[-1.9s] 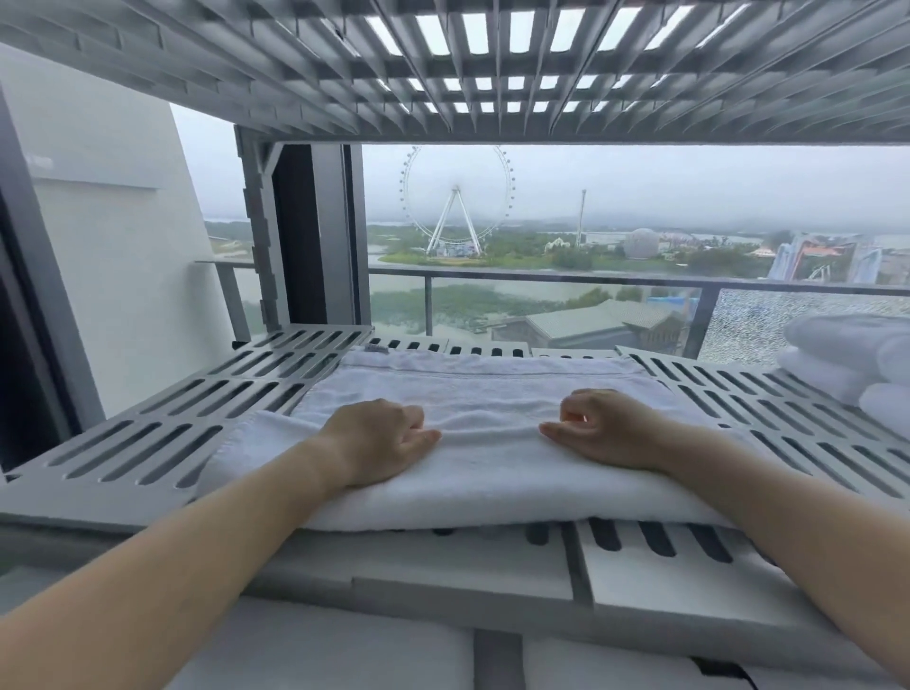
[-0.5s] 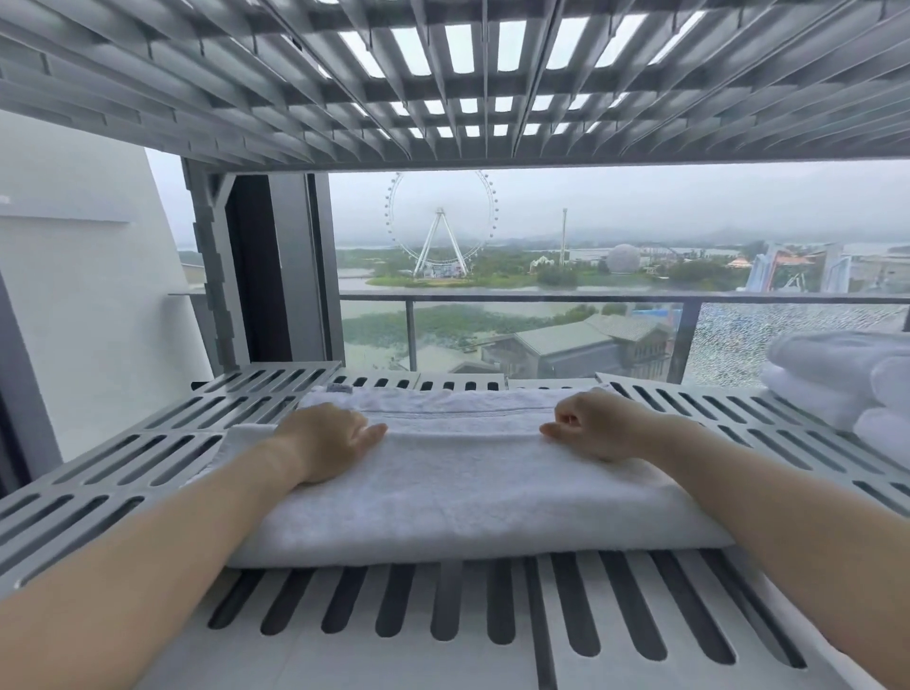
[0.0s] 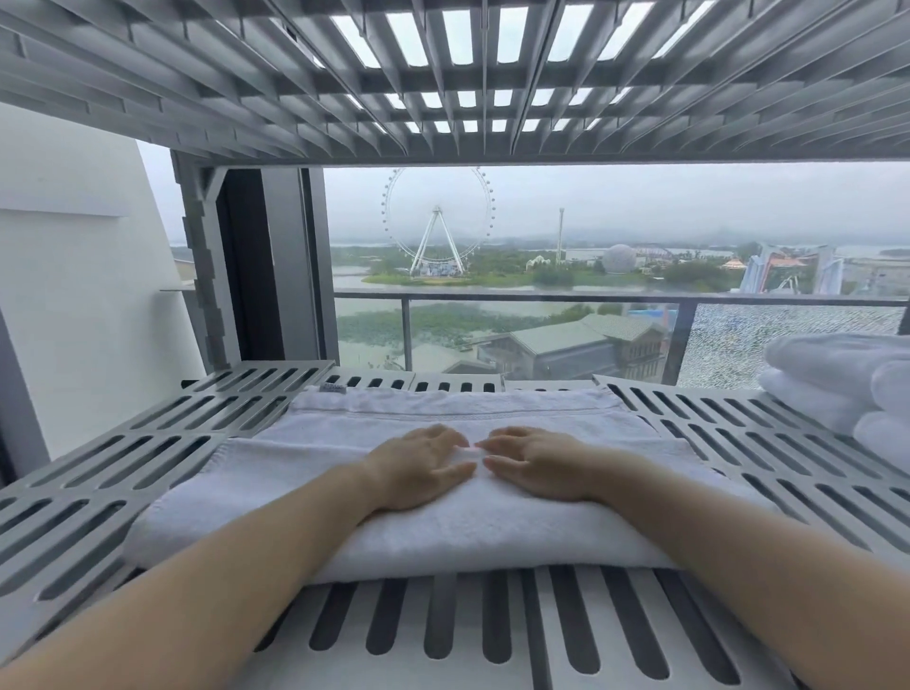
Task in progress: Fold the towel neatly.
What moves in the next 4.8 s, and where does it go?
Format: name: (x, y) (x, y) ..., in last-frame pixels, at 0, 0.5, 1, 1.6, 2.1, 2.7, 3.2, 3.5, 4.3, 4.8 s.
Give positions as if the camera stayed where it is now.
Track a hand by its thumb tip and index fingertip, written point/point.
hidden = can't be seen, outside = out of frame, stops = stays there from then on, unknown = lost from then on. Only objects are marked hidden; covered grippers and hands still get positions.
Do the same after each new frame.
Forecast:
white towel: (466, 472) (467, 481) (467, 481) (479, 484) (481, 474) (468, 486) (454, 509) (455, 548) (461, 449) (468, 431)
left hand: (473, 458)/(469, 446) (468, 475)/(470, 440) (473, 454)/(476, 434) (438, 406)/(471, 402) (440, 401)/(454, 380) (404, 425)/(406, 411) (333, 465)/(377, 473) (325, 516)/(358, 511) (362, 424)/(399, 415) (361, 418)/(394, 420)
right hand: (482, 460)/(473, 440) (507, 459)/(499, 439) (516, 429)/(511, 417) (521, 406)/(501, 390) (508, 410)/(507, 382) (528, 405)/(526, 390) (577, 468)/(525, 449) (593, 508)/(536, 473) (567, 440)/(543, 411) (583, 413)/(551, 396)

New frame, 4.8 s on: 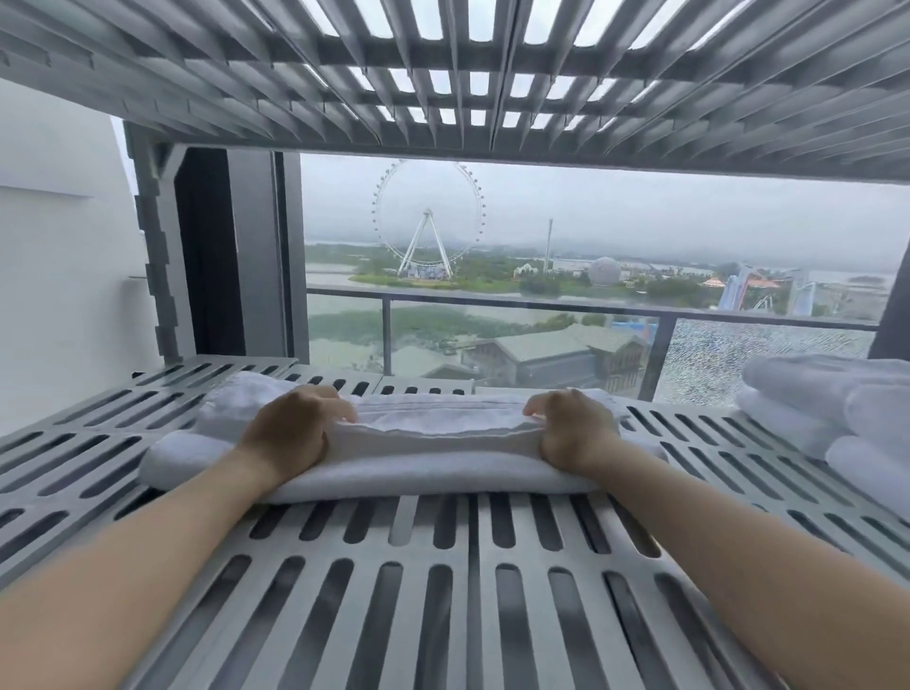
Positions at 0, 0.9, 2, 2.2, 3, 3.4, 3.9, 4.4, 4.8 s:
white towel: (427, 441) (403, 441) (414, 450) (415, 455) (415, 451) (413, 451) (409, 453) (410, 463) (397, 461)
left hand: (312, 422)/(349, 425) (281, 425)/(342, 413) (285, 467)/(286, 465) (279, 494)/(267, 487) (329, 482)/(311, 460) (323, 489)/(308, 485) (369, 414)/(376, 408) (359, 447)/(337, 400) (336, 447)/(281, 400)
right hand: (551, 426)/(519, 406) (463, 417)/(460, 434) (563, 455)/(519, 435) (551, 466)/(519, 450) (485, 458)/(470, 433) (485, 460)/(477, 447) (397, 403)/(390, 393) (390, 433)/(417, 400) (396, 429)/(428, 396)

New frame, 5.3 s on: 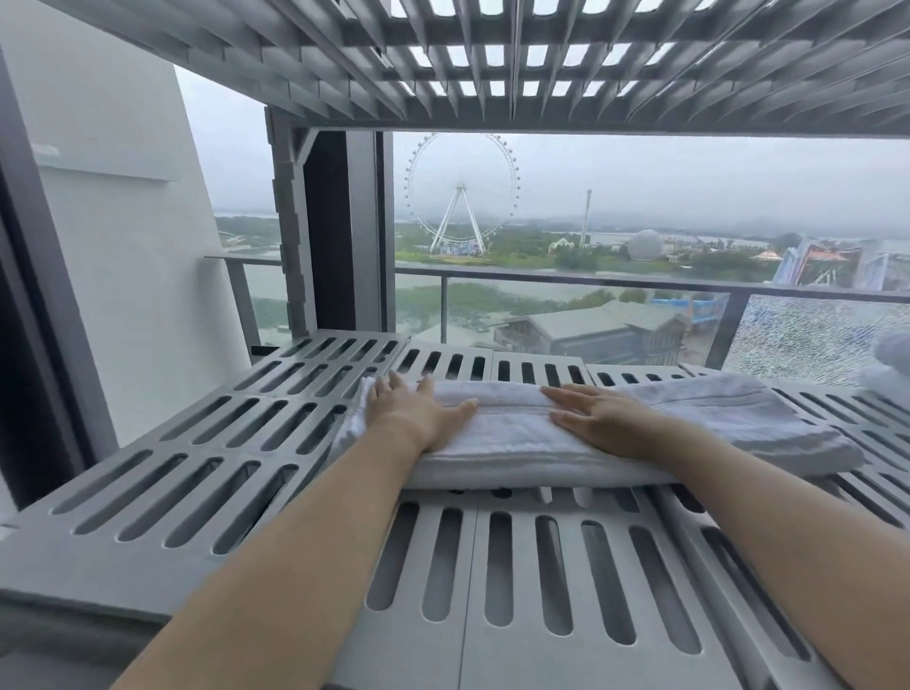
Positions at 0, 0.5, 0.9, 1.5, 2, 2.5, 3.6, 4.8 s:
white towel: (555, 434) (558, 432) (575, 434) (609, 426) (678, 429) (712, 435) (712, 438) (680, 439)
left hand: (473, 400)/(423, 371) (529, 387)/(520, 361) (582, 410)/(575, 382) (731, 422)/(734, 411) (853, 451)/(828, 434) (815, 404)/(804, 406) (864, 469)/(835, 445) (871, 476)/(849, 450)
right hand: (548, 414)/(540, 386) (561, 395)/(556, 381) (631, 409)/(624, 395) (756, 369)/(728, 370) (784, 396)/(754, 386) (800, 429)/(807, 413) (846, 468)/(826, 440) (784, 413)/(762, 397)

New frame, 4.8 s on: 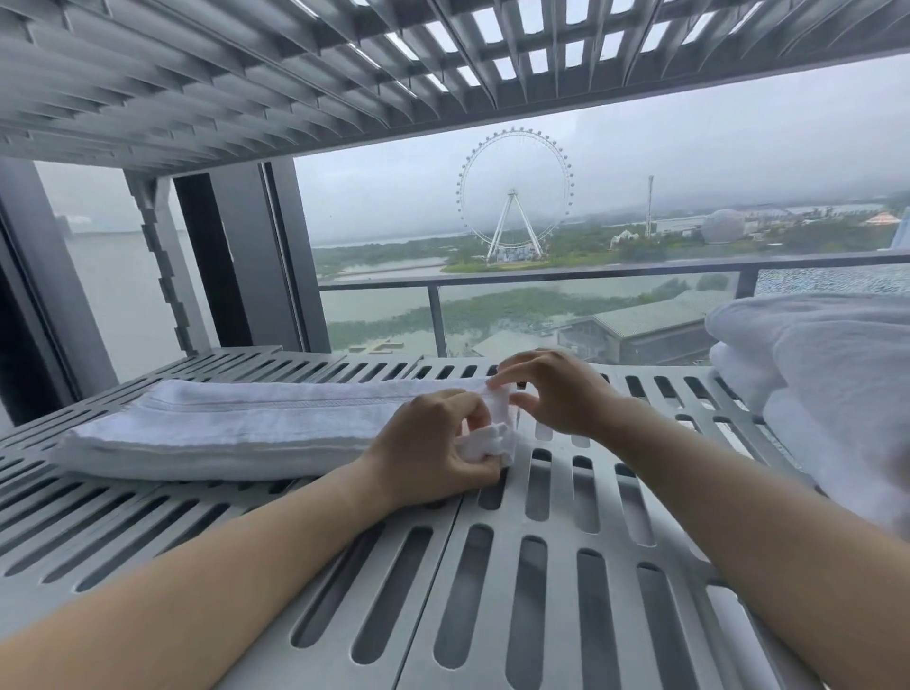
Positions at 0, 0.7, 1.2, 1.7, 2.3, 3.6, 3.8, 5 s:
white towel: (313, 427) (313, 429) (335, 435) (323, 434) (315, 434) (241, 437) (235, 434) (272, 433)
left hand: (504, 457)/(483, 431) (515, 465)/(486, 434) (381, 402)/(386, 380) (348, 392)/(355, 369) (252, 411)/(267, 384) (159, 466)/(170, 445) (129, 476)/(166, 441) (127, 403)/(139, 420)
right hand: (506, 398)/(486, 383) (507, 409)/(490, 389) (401, 404)/(423, 402) (344, 398)/(351, 377) (329, 408)/(359, 384) (203, 461)/(230, 446) (131, 471)/(193, 425) (169, 436)/(198, 412)

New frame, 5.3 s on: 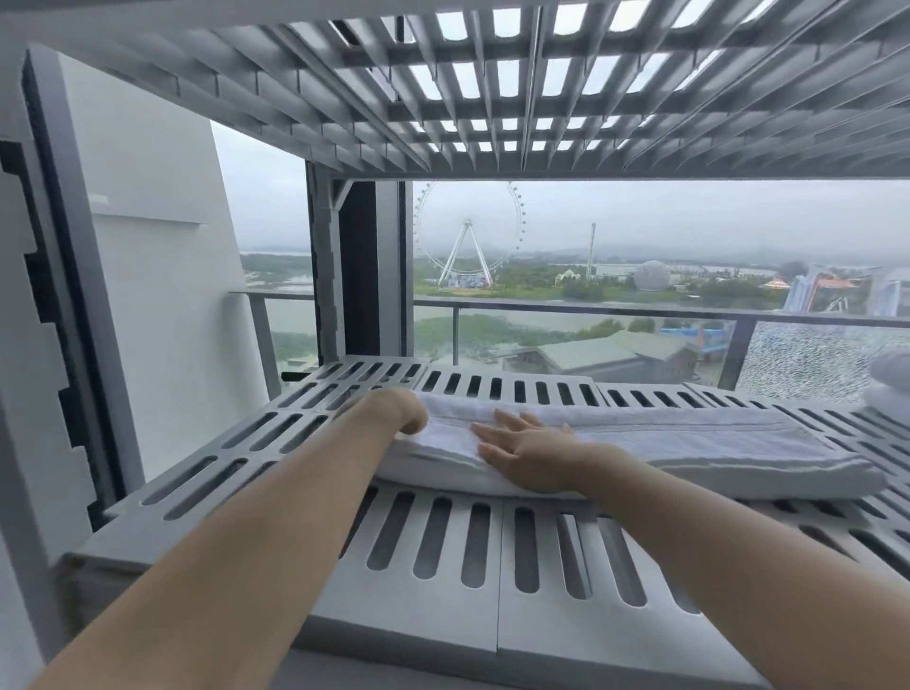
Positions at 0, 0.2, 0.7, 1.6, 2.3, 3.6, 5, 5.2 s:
white towel: (597, 444) (604, 444) (615, 450) (610, 456) (621, 452) (692, 437) (716, 433) (710, 427)
left hand: (399, 412)/(393, 409) (404, 420)/(398, 414) (419, 436)/(396, 401) (421, 450)/(376, 400) (445, 411)/(376, 379) (632, 439)/(623, 384) (652, 430)/(643, 331) (621, 429)/(643, 351)
right hand: (478, 446)/(469, 423) (500, 445)/(488, 426) (591, 456)/(571, 427) (595, 457)/(568, 436) (594, 456)/(567, 437) (688, 401)/(683, 380) (705, 342)/(690, 342) (738, 372)/(722, 368)

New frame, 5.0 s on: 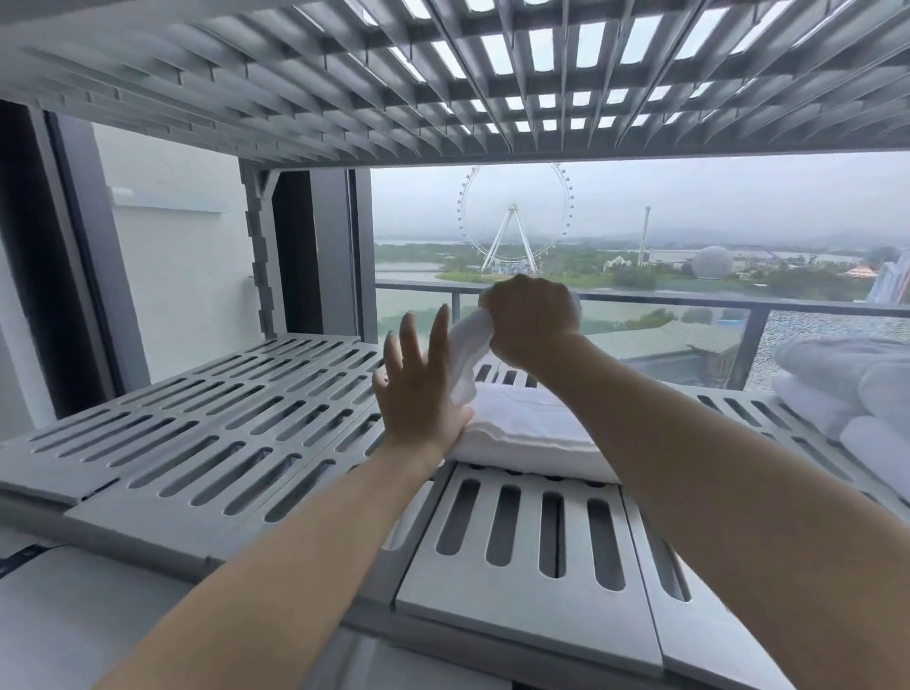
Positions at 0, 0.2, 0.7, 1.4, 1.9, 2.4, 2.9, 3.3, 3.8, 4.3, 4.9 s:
white towel: (512, 405) (513, 401) (512, 410) (487, 417) (451, 400) (418, 399) (426, 404) (446, 415) (439, 404) stops
left hand: (468, 402)/(435, 308) (439, 400)/(450, 327) (459, 401)/(451, 350) (415, 416)/(452, 383) (392, 406)/(442, 371) (358, 407)/(389, 374) (402, 354)/(426, 356) (433, 383)/(444, 362) (440, 355)/(450, 347) (507, 431)/(519, 397) (517, 403)/(511, 394)
right hand: (505, 319)/(495, 320) (542, 349)/(530, 345) (539, 411)/(523, 387) (495, 424)/(493, 409) (501, 401)/(463, 372) (450, 418)/(437, 390) (456, 335)/(448, 324) (486, 370)/(486, 379) (518, 349)/(512, 349) (539, 374)/(532, 360) (527, 356)/(514, 352)

